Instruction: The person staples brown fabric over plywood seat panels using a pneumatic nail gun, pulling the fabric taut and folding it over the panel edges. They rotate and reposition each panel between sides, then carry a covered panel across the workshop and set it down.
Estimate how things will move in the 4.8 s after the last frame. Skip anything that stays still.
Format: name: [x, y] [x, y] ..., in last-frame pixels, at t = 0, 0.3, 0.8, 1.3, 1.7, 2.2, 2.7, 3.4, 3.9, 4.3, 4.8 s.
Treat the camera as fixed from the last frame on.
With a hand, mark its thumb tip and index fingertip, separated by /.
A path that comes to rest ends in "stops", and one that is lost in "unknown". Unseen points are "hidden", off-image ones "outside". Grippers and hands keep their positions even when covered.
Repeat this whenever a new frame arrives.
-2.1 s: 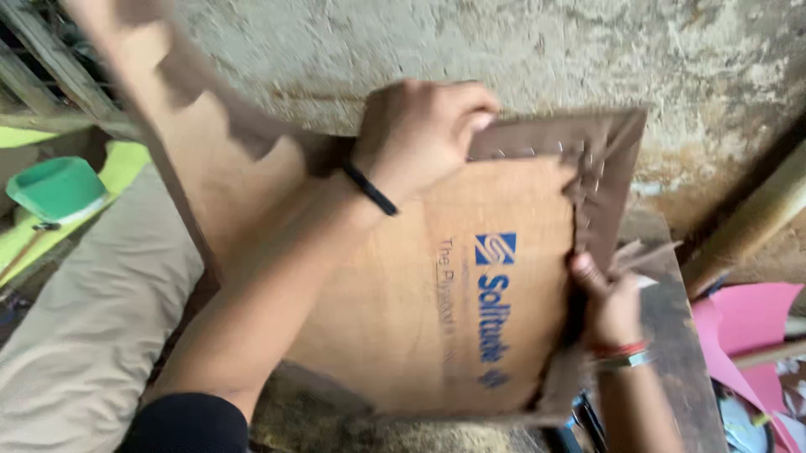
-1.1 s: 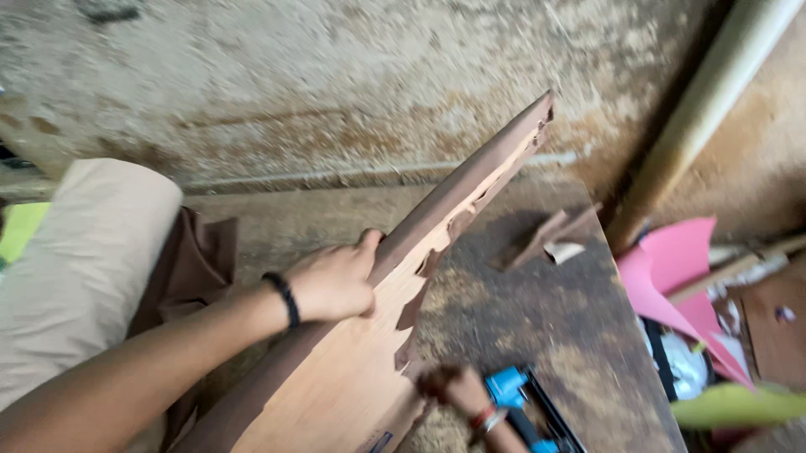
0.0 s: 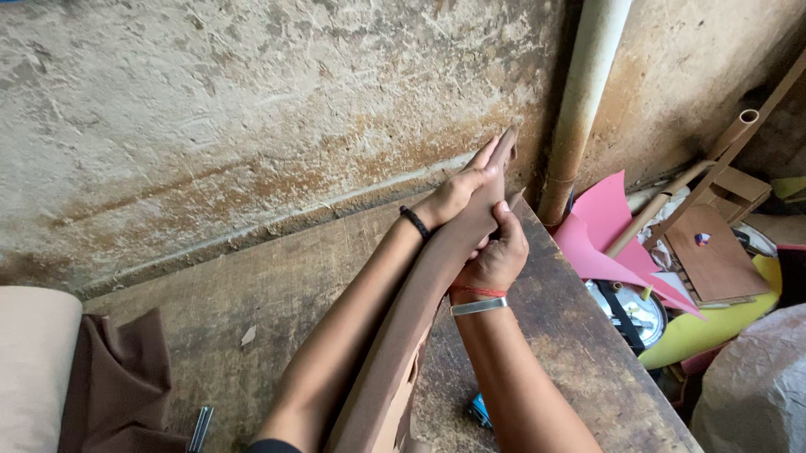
plywood panel covered in brown fabric: [409, 321] [387, 338] [368, 349] [363, 355] [358, 355] [360, 351] [362, 349] [344, 403] [357, 398] [346, 402] [327, 405]
blue pneumatic staple gun: [480, 410] [480, 410] [524, 417] [549, 235] [518, 252] [562, 241] [553, 243] [493, 433] [493, 433] [493, 433] [500, 366]
left hand: [496, 166]/[502, 130] [459, 197]/[459, 155] [454, 214]/[464, 158] [457, 220]/[458, 156] [442, 236]/[450, 160] [442, 246]/[455, 162] [447, 247]/[453, 170] [450, 205]/[436, 169] [422, 257]/[423, 215] [432, 278]/[426, 205] [416, 277]/[415, 196]
right hand: [502, 206]/[493, 216] [473, 206]/[466, 219] [521, 441]/[522, 403] [527, 241]/[524, 229] [505, 266]/[507, 260] [534, 241]/[530, 226] [531, 249]/[531, 244] [453, 309]/[433, 313] [450, 283]/[439, 299] [432, 309]/[430, 327] [491, 371]/[517, 356]

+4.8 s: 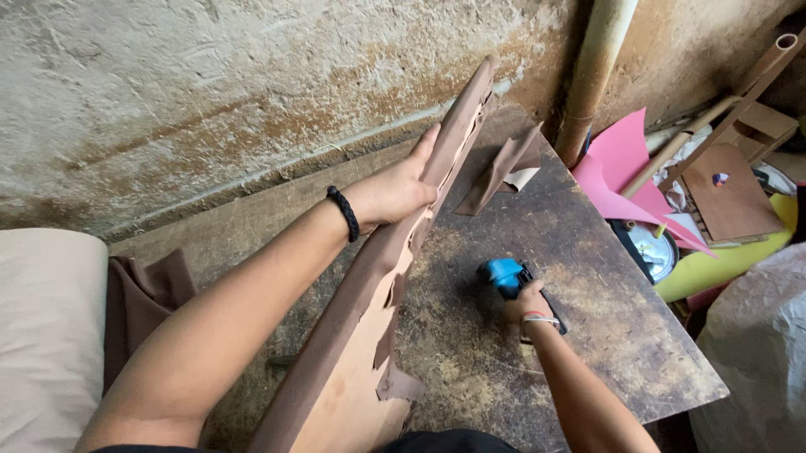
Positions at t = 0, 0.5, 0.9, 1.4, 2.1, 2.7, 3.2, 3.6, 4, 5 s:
plywood panel covered in brown fabric: [363, 312] [352, 319] [343, 325] [339, 329] [353, 317] [367, 316] [366, 323] [373, 318] [374, 313] [361, 319]
blue pneumatic staple gun: [519, 287] [531, 195] [503, 237] [485, 245] [479, 307] [479, 307] [501, 313] [508, 292] [531, 197] [515, 254]
left hand: [444, 192]/[442, 110] [424, 198]/[424, 124] [419, 215]/[416, 119] [405, 228]/[410, 124] [409, 140]/[409, 131] [426, 191]/[431, 149] [427, 212]/[428, 132] [429, 215]/[435, 131] [432, 209]/[435, 124] [424, 219]/[421, 141]
right hand: [506, 299]/[531, 285] [508, 218]/[497, 193] [482, 253]/[471, 229] [474, 267]/[467, 251] [464, 245]/[454, 237] [450, 188]/[440, 207] [487, 320]/[501, 303] [496, 305]/[507, 287] [504, 200]/[508, 182] [499, 266]/[500, 250]

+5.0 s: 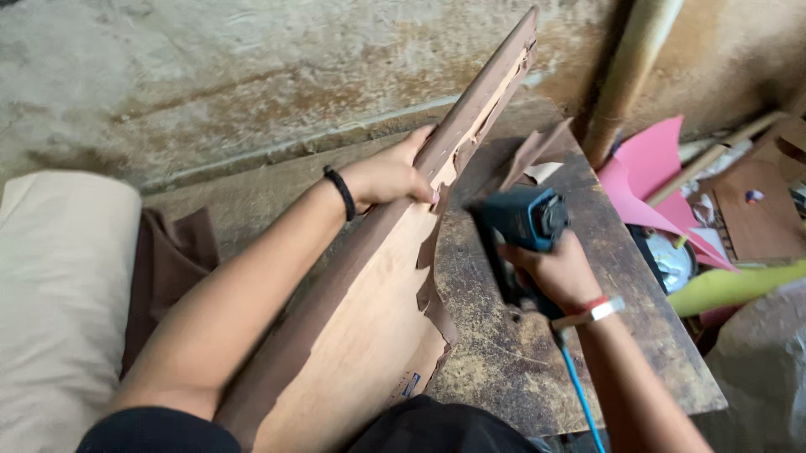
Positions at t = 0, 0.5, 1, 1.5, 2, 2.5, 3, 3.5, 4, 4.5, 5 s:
plywood panel covered in brown fabric: [365, 287] [366, 270] [351, 275] [350, 279] [359, 284] [359, 270] [346, 291] [352, 287] [343, 274] [345, 287] [343, 289]
blue pneumatic staple gun: [523, 242] [522, 304] [522, 304] [522, 304] [522, 304] [522, 304] [522, 304] [510, 301] [456, 171] [445, 208] [476, 259]
left hand: [436, 197]/[442, 122] [428, 122]/[419, 85] [358, 146]/[388, 129] [374, 141]/[398, 125] [394, 150]/[400, 128] [376, 144]/[402, 125] [391, 184]/[390, 118] [391, 194]/[390, 113] [380, 191]/[381, 114] [381, 214]/[377, 111] [326, 232]/[335, 177]
right hand: [507, 254]/[509, 239] [465, 289]/[468, 275] [381, 178]/[378, 210] [387, 171]/[379, 191] [367, 236]/[371, 268] [407, 179]/[405, 208] [399, 203]/[401, 228] [502, 316]/[523, 299] [448, 195]/[440, 170] [440, 234]/[428, 206] [466, 277]/[475, 267]

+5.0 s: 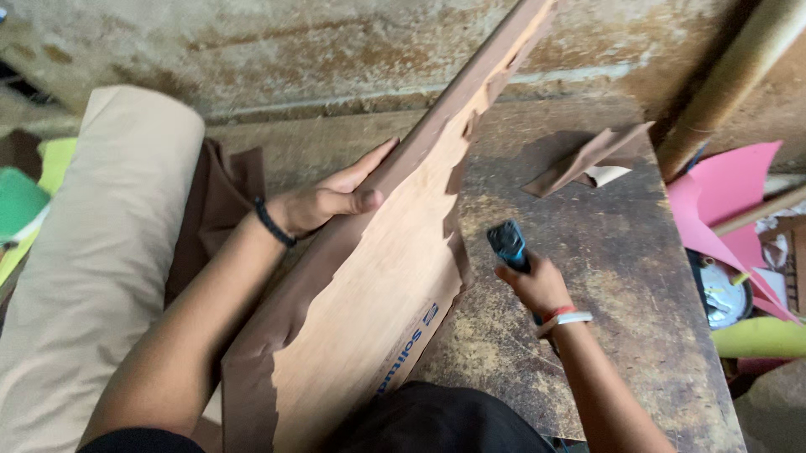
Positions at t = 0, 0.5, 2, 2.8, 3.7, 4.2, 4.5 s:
plywood panel covered in brown fabric: [378, 262] [357, 273] [363, 265] [361, 260] [347, 275] [347, 265] [355, 267]
blue pneumatic staple gun: [516, 258] [506, 292] [526, 312] [469, 207] [416, 282] [397, 322] [397, 326]
left hand: [374, 201]/[392, 144] [302, 211]/[351, 233] [362, 219]/[367, 148] [370, 216]/[374, 143] [321, 280]/[320, 204] [287, 225]/[339, 206] [280, 212]/[339, 206]
right hand: [502, 273]/[514, 265] [422, 234]/[402, 247] [497, 325]/[517, 305] [439, 222]/[441, 206] [394, 314]/[403, 293] [376, 352]/[397, 343] [380, 357]/[397, 343]

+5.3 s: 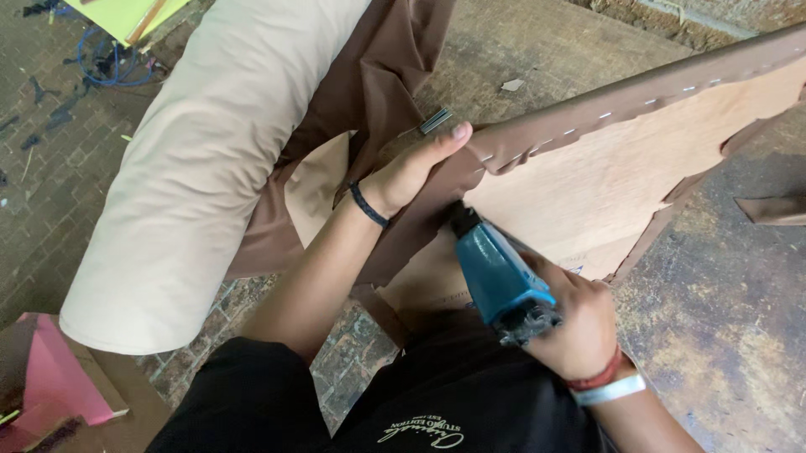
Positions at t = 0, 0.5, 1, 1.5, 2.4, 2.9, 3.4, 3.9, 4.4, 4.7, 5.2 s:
plywood panel covered in brown fabric: [554, 195] [564, 194] [550, 193] [546, 178] [544, 172] [684, 191] [726, 253] [588, 219] [561, 222] [539, 223] [513, 205]
blue pneumatic staple gun: [501, 277] [533, 255] [495, 270] [465, 279] [652, 339] [694, 391] [749, 411] [749, 411] [749, 411] [737, 397] [717, 387]
left hand: [457, 127]/[466, 163] [466, 121]/[501, 134] [460, 106]/[487, 145] [460, 100]/[492, 133] [454, 165]/[446, 141] [566, 153]/[567, 96] [515, 178]/[561, 176] [546, 328]/[603, 289] [553, 363]/[639, 358] [531, 359]/[598, 356] [455, 256]/[436, 223]
right hand: [511, 312]/[522, 257] [520, 283]/[540, 263] [492, 298]/[507, 246] [474, 305]/[476, 256] [630, 334]/[647, 330] [719, 359]/[745, 357] outside [654, 368]/[682, 331] [666, 431]/[693, 412] [716, 441]/[740, 420] [566, 314]/[582, 303]

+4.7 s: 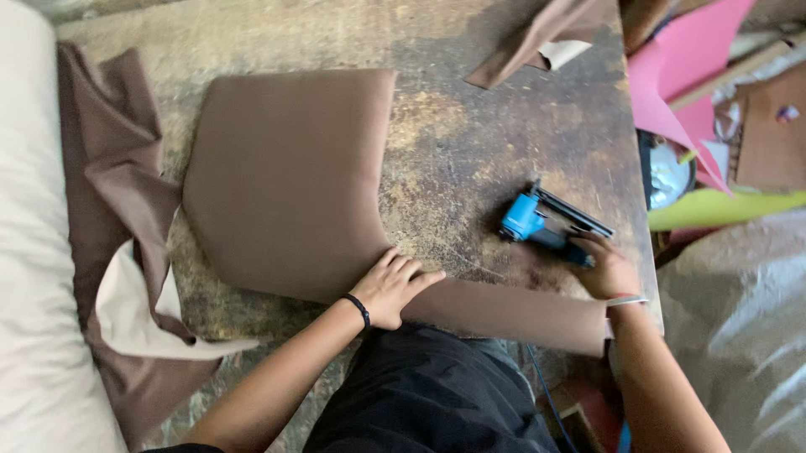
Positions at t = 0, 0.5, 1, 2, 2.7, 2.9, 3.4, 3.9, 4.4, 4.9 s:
plywood panel covered in brown fabric: [321, 201] [311, 192] [339, 193] outside outside outside outside outside outside outside
blue pneumatic staple gun: [548, 226] [561, 215] [561, 215] hidden hidden hidden hidden hidden hidden hidden
left hand: [397, 312]/[441, 272] [295, 271]/[261, 254] [220, 228]/[245, 244] outside outside outside outside outside outside outside
right hand: [567, 263]/[573, 235] [415, 249]/[426, 227] [415, 243]/[439, 248] [151, 441]/[192, 409] outside outside outside outside outside outside

